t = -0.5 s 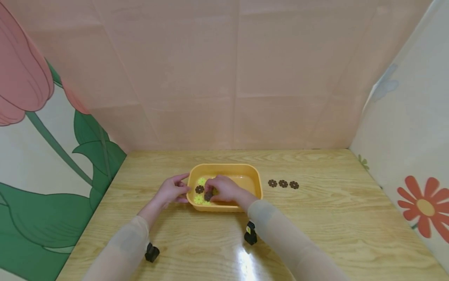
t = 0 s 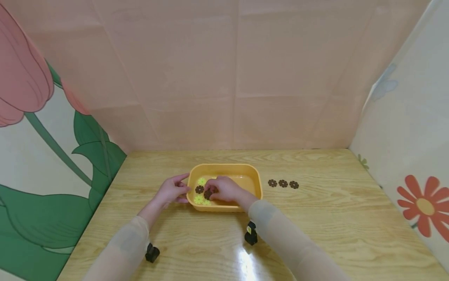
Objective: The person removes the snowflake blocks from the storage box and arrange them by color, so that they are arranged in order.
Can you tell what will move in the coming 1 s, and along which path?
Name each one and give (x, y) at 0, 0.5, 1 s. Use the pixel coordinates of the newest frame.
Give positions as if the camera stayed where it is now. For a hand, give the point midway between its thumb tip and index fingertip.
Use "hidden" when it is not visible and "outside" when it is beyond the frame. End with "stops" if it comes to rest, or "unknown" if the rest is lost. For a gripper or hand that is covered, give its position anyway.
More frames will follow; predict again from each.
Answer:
brown snowflake block: (208, 194) (210, 188) (224, 176)
right hand: (216, 195) (217, 189) (232, 177)

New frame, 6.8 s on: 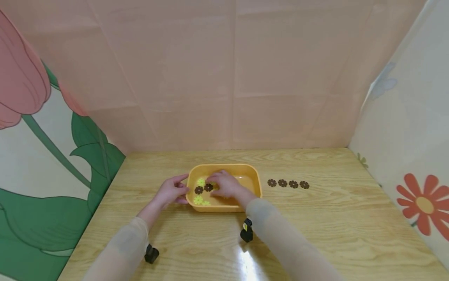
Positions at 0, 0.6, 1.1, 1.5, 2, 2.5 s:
brown snowflake block: (208, 187) (208, 190) (210, 193) (209, 191) (211, 184) (232, 177)
right hand: (216, 188) (215, 192) (217, 194) (216, 193) (218, 185) (240, 178)

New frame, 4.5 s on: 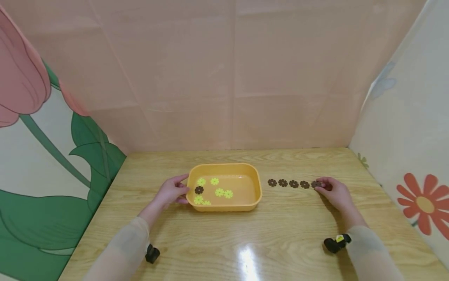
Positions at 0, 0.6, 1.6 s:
right hand: (325, 184) (327, 182) (301, 174)

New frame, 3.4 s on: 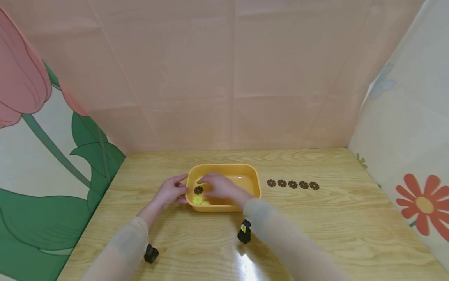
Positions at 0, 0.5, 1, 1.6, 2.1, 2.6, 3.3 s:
brown snowflake block: (198, 190) (198, 190) (198, 190) (201, 191) (201, 192) (202, 187) (225, 181)
right hand: (209, 189) (207, 189) (206, 190) (208, 193) (208, 193) (207, 191) (231, 182)

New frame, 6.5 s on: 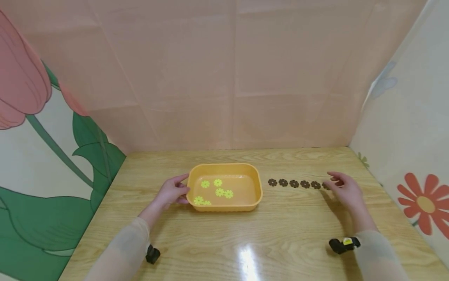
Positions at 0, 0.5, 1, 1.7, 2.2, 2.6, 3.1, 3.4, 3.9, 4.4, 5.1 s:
yellow snowflake block: (229, 194) (229, 194) (229, 194) (229, 194) (229, 194) (229, 194) (229, 194) (228, 194) (228, 192) (226, 189) (261, 181)
right hand: (335, 177) (296, 173) (263, 179) (239, 185) (235, 189) (235, 193) (236, 195) (236, 195) (236, 194) (234, 189) (270, 181)

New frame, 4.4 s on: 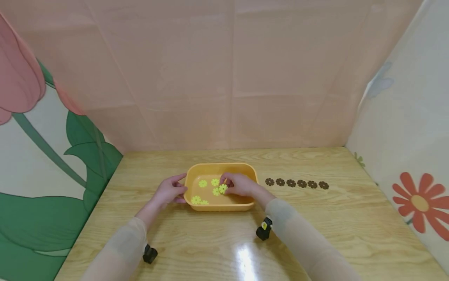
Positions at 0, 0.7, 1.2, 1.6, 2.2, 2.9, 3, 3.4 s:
yellow snowflake block: (223, 188) (258, 180) (274, 195) (274, 199) (273, 201) (273, 201) (273, 201) hidden
right hand: (231, 188) (266, 180) (283, 195) (282, 200) (282, 201) (267, 182) (261, 181) (238, 183)

